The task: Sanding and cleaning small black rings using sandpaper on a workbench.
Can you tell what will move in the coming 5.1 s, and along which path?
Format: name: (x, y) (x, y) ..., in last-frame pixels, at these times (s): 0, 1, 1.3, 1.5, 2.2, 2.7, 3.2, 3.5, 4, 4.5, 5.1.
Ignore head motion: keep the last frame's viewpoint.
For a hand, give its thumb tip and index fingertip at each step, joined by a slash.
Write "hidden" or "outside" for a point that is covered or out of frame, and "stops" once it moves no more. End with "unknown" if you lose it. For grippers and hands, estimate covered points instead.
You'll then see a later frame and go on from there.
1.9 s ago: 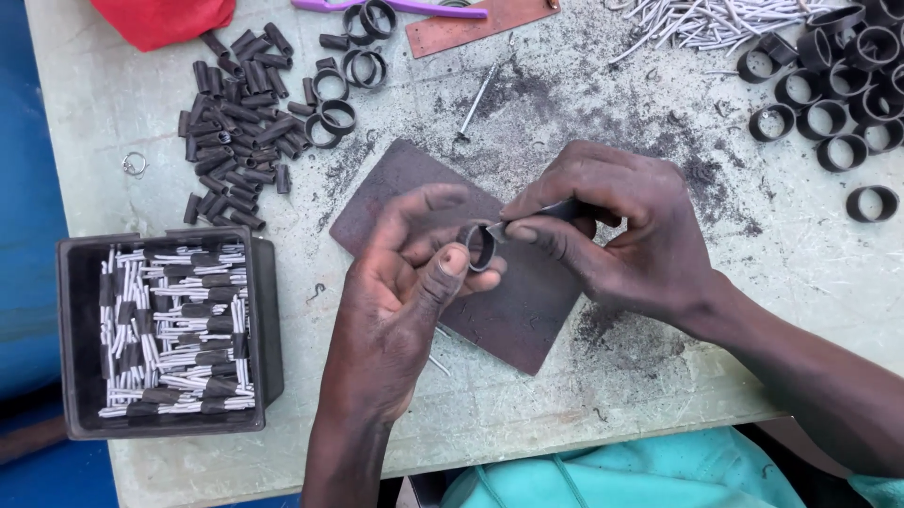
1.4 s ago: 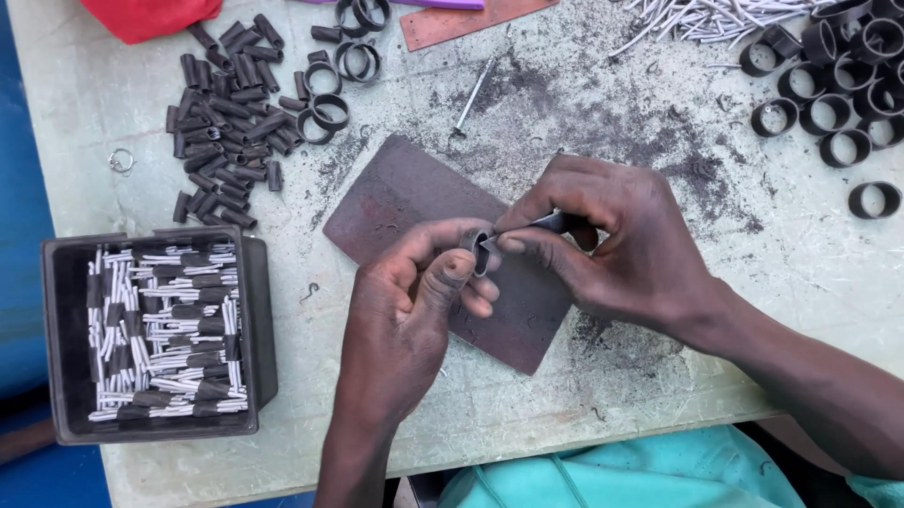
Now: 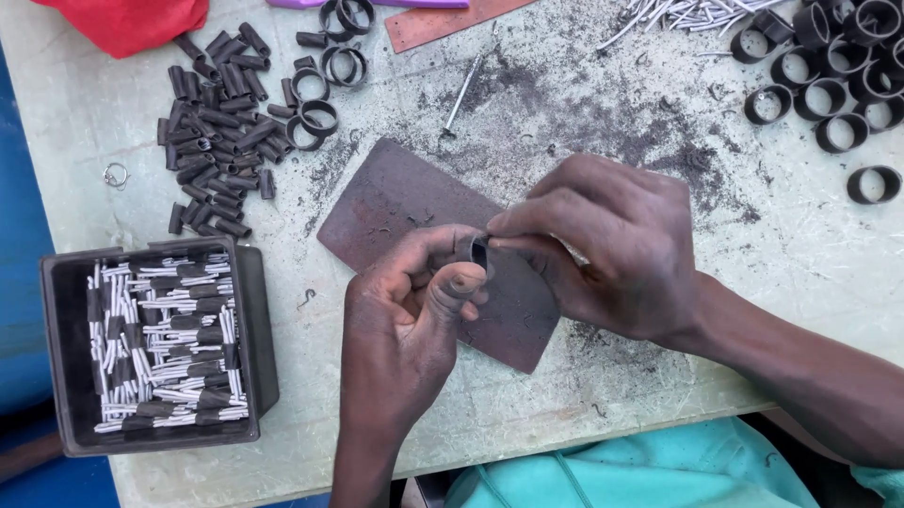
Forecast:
black plastic ring: (473, 254) (472, 279) (445, 248) (464, 250) (454, 250) (474, 259) (470, 271) (485, 265) (468, 277) outside outside
small metal blade: hidden hidden (514, 238) (513, 241) (526, 215) (517, 237) (522, 232) (543, 171) (558, 171) stops
left hand: (477, 265)/(487, 242) (461, 283)/(485, 265) (434, 258)/(454, 212) (476, 271)/(479, 215) (438, 251)/(445, 205) (462, 254)/(482, 239) (440, 247)/(488, 286) (464, 273)/(495, 239) (461, 272)/(462, 240) (470, 276)/(415, 213) (490, 284)/(419, 215)
right hand: (500, 239)/(503, 223) (495, 242)/(498, 243) (499, 245)/(495, 243) (498, 248)/(494, 243) (506, 223)/(507, 217) (495, 243)/(498, 240) (509, 242)/(504, 240) (540, 162)/(532, 153) (507, 278)/(468, 230) outside (679, 191)/(671, 157)

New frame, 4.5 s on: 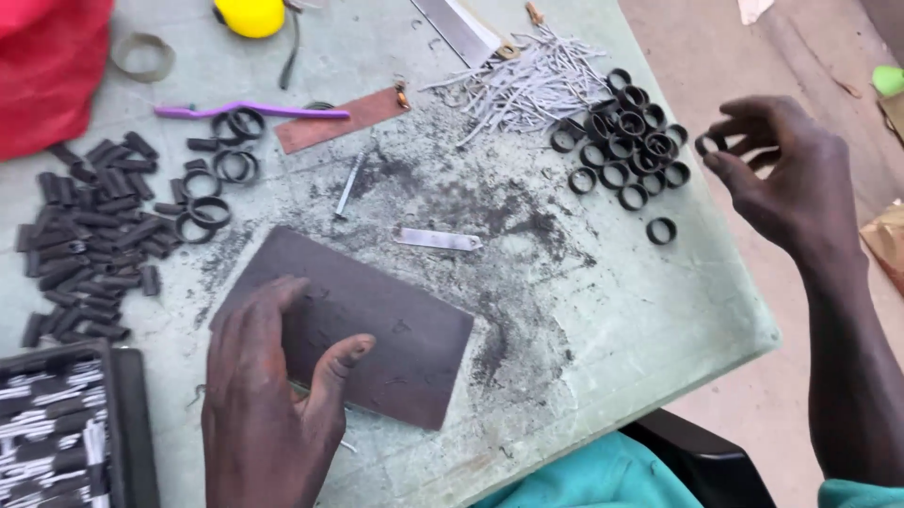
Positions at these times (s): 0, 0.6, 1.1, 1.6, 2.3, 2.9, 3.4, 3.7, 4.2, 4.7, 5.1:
black plastic ring: (710, 145) (677, 213) stops
black plastic ring: (237, 167) (237, 167) (213, 176) (382, 311) hidden hidden hidden hidden hidden hidden hidden
left hand: (362, 338)/(305, 287) (390, 347)/(313, 290) (398, 350)/(305, 294) (422, 356)/(298, 291) (427, 349)/(280, 290) (417, 350)/(279, 289) (423, 350)/(285, 290) (411, 352)/(294, 298) stops
right hand: (705, 162)/(721, 113) (522, 246)/(512, 221) (221, 193)/(218, 181) (393, 343)/(382, 311) (348, 303)/(341, 306) (411, 340)/(377, 324) (430, 355)/(398, 326) (283, 264)/(261, 260) (283, 262)/(250, 259) (301, 257)/(257, 258) (299, 259)/(271, 261)

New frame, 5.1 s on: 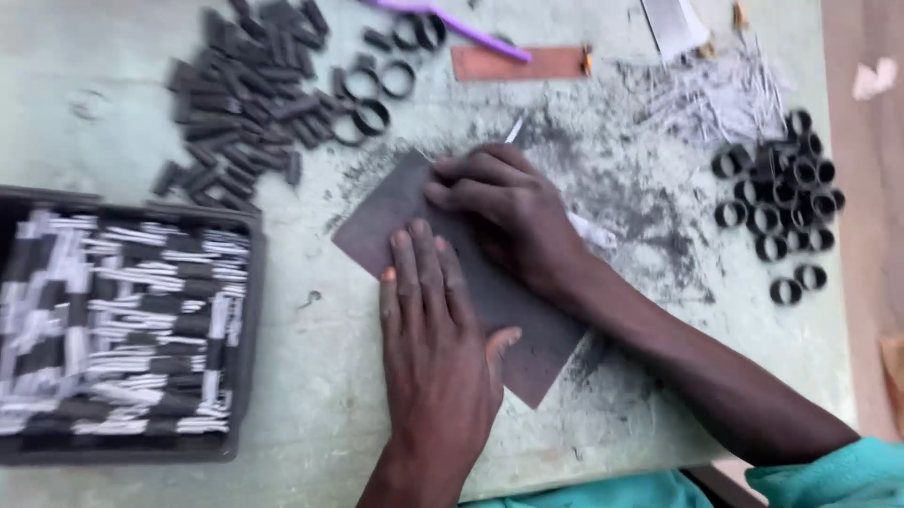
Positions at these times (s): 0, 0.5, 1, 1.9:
right hand: (456, 197)/(428, 190) (447, 195)/(420, 186) (422, 219)/(405, 197) (512, 255)/(464, 227)

